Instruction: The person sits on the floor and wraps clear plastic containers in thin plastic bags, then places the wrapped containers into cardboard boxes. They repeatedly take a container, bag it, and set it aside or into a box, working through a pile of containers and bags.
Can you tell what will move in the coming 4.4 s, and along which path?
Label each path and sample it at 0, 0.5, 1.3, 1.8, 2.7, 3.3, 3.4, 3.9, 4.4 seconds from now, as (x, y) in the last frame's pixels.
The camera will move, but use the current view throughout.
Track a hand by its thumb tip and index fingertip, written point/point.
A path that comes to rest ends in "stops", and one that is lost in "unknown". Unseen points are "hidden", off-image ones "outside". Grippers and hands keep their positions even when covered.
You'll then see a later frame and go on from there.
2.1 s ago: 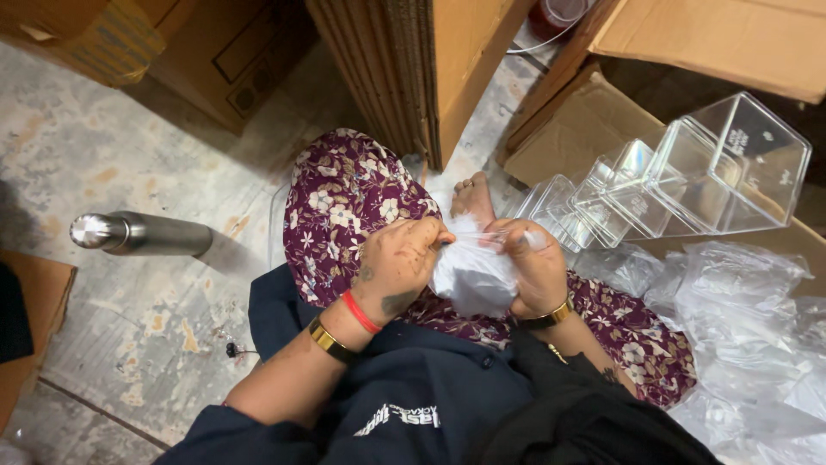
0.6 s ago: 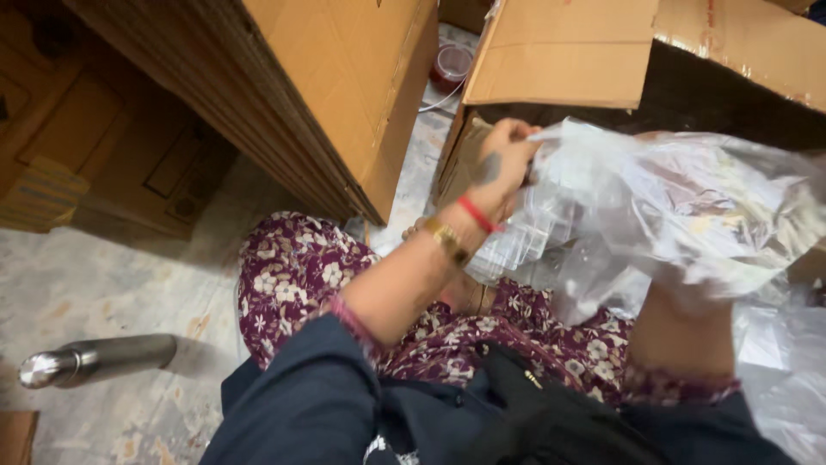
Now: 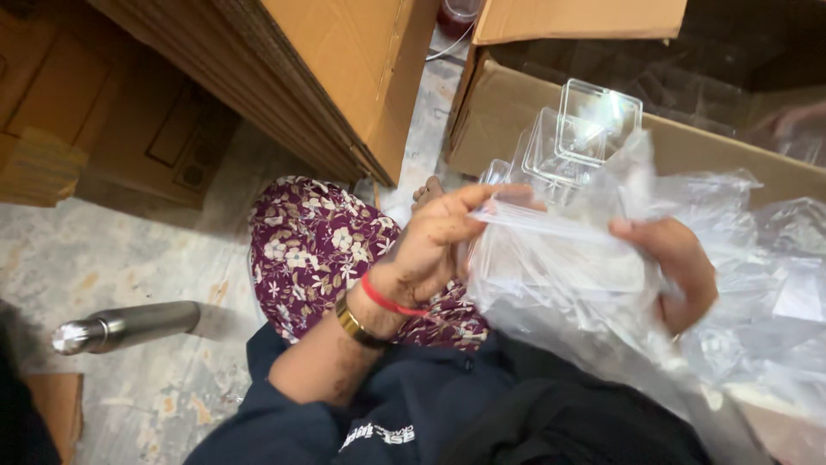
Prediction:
clear square plastic container: (561, 258) (561, 253) (561, 326) (507, 331) hidden hidden hidden hidden hidden
thin clear plastic bag: (587, 291) (600, 309) (570, 336) (492, 343) hidden hidden hidden hidden hidden
thin clear plastic bag: hidden hidden hidden hidden (609, 330) (539, 303) (533, 296) (534, 297) (551, 285)
left hand: (490, 220)/(521, 181) (485, 258)/(479, 200) (478, 233)/(510, 227) (412, 257)/(425, 264) (512, 275)/(514, 230) (517, 285)/(516, 243) (508, 261)/(516, 236) (500, 257)/(502, 253) (494, 209)/(503, 228)
right hand: (607, 275)/(620, 233) (562, 257)/(558, 218) (543, 288)/(498, 263) (523, 334)/(467, 325) (623, 271)/(609, 259) (564, 250)/(539, 236) (566, 252)/(537, 242) (522, 270)/(530, 267) (603, 269)/(577, 261)

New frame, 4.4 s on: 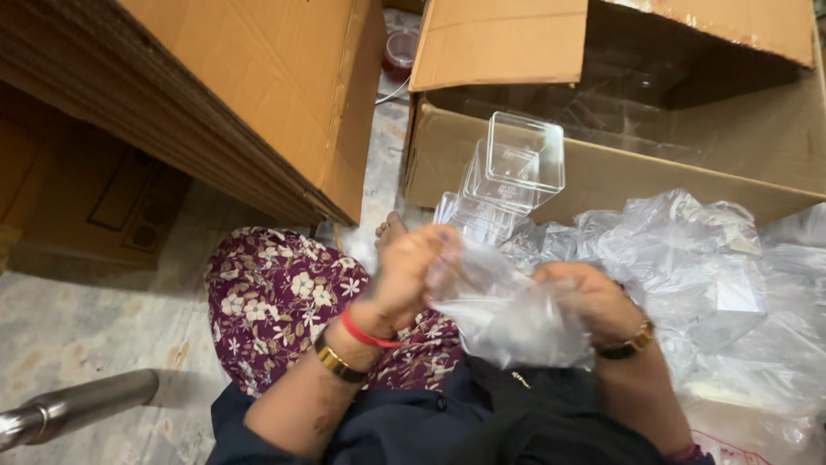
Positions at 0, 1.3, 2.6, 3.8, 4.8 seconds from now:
clear square plastic container: (503, 181) (503, 181) (503, 181) (503, 181) (501, 202)
thin clear plastic bag: (510, 307) (516, 186) hidden hidden hidden
thin clear plastic bag: hidden hidden hidden (503, 305) (522, 232)
left hand: (446, 241)/(457, 258) (471, 161)/(478, 146) (400, 271)/(395, 245) (434, 227)/(446, 250) (459, 184)/(467, 171)
right hand: (556, 286)/(534, 281) (549, 175)/(543, 163) (765, 288)/(775, 283) (558, 284)/(532, 293) (520, 198)/(515, 187)

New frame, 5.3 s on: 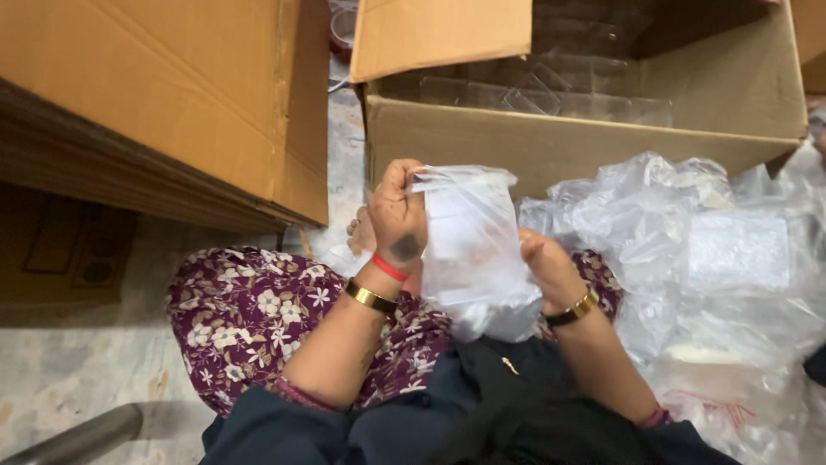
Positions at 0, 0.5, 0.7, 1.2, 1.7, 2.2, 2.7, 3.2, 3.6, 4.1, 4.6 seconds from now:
clear square plastic container: (444, 206) (444, 206) (444, 206) (444, 206) (444, 206) (444, 206) (453, 214) (438, 233) (436, 257) hidden hidden
thin clear plastic bag: hidden hidden hidden (588, 318) (499, 289) (477, 289) (469, 230) (459, 237) (422, 269) hidden hidden
left hand: (418, 173)/(424, 171) (422, 257)/(403, 219) (408, 269)/(390, 234) (503, 300)/(493, 240) (458, 250)/(457, 252) (385, 206)/(402, 223) (418, 177)/(417, 168) (400, 213)/(398, 203) (381, 203)/(382, 199) (341, 288)/(327, 265) (475, 296)/(470, 234)

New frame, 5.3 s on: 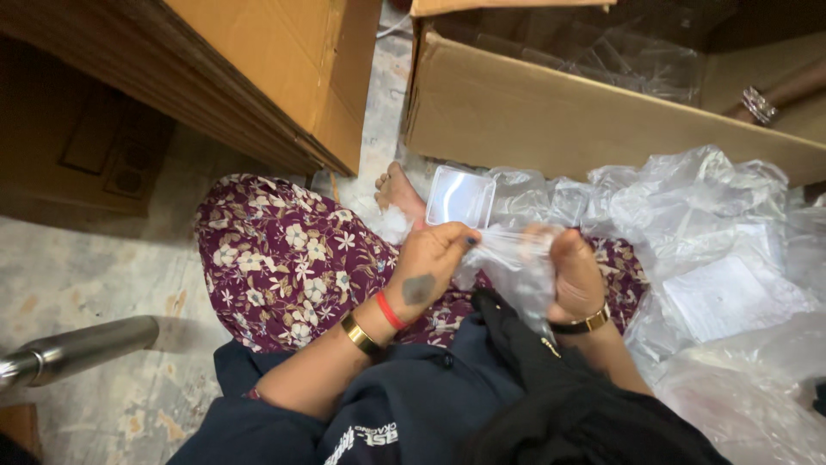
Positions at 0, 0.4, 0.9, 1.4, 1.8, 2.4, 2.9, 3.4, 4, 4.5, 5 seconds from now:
clear square plastic container: (461, 199) (461, 199) (461, 199) (461, 199) (461, 199) (462, 193) (469, 192) (486, 208) (513, 256) hidden hidden
thin clear plastic bag: (516, 265) (474, 254) (489, 261) (524, 267) (516, 203) (492, 203) (484, 187) (502, 203) (487, 257) hidden hidden
left hand: (470, 237)/(477, 241) (417, 178)/(425, 178) (428, 196)/(442, 211) (474, 261)/(475, 263) (440, 177)/(440, 166) (447, 167)/(450, 155) (434, 166)/(442, 155) (444, 174)/(452, 172) (431, 220)/(437, 211) (407, 229)/(407, 213) (481, 241)/(511, 195)
right hand: (563, 245)/(522, 245) (513, 237)/(505, 232) (482, 278)/(477, 290) (588, 225)/(564, 224) (508, 195)/(506, 198) (493, 182)/(495, 166) (486, 186)/(493, 170) (487, 208)/(487, 197) (537, 273)/(522, 261) (778, 282)/outside (540, 231)/(533, 228)

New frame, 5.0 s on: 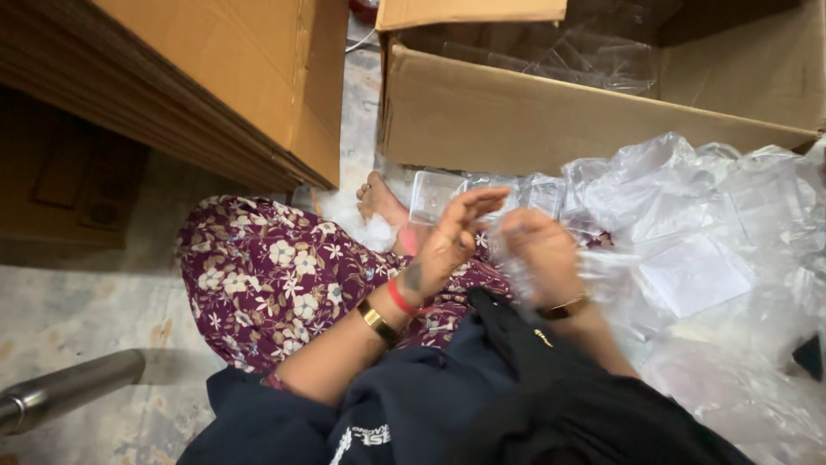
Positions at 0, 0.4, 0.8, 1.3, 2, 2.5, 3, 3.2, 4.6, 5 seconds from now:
clear square plastic container: (438, 198) (438, 198) (438, 198) (438, 198) (454, 209) (461, 225) hidden hidden hidden hidden
thin clear plastic bag: (529, 265) (496, 257) (489, 267) (454, 247) (466, 244) (469, 242) hidden hidden hidden hidden
left hand: (464, 240)/(489, 193) (464, 242)/(460, 233) (451, 233)/(452, 245) (399, 183)/(404, 185) (433, 180)/(435, 174) (431, 170)/(434, 168) (432, 162)/(436, 163) (425, 162)/(429, 165) (473, 222)/(473, 208) (464, 221)/(490, 188)
right hand: (521, 227)/(514, 224) (508, 233)/(513, 185) (513, 226)/(505, 227) (467, 218)/(472, 220) (472, 192)/(470, 182) (498, 201)/(466, 209) (663, 397)/(663, 361) (782, 306)/(810, 295) (817, 334)/(819, 318) (531, 250)/(521, 230)

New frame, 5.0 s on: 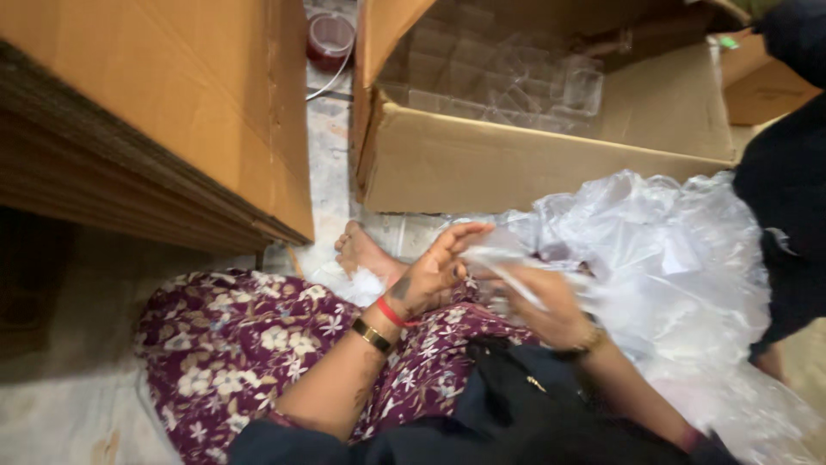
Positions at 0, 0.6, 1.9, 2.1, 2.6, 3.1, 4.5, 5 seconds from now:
clear square plastic container: (423, 241) (423, 241) (423, 241) (419, 247) (438, 251) (452, 280) hidden hidden
thin clear plastic bag: (516, 269) (483, 268) (431, 265) (424, 263) (438, 264) (467, 292) hidden hidden
open cardboard box with flaps: (549, 103) (549, 103) (549, 103) (549, 103) (549, 103) (549, 103) (549, 103) (557, 83)
left hand: (459, 268)/(475, 231) (451, 235)/(446, 223) (391, 225)/(390, 219) (385, 225)/(385, 216) (406, 221)/(410, 219) (425, 249)/(430, 242) (372, 285)/(341, 255) (465, 132)/(451, 94)
right hand: (519, 286)/(506, 268) (511, 209)/(492, 218) (456, 231)/(453, 219) (448, 228)/(442, 212) (469, 236)/(462, 226) (473, 270)/(473, 254) unknown

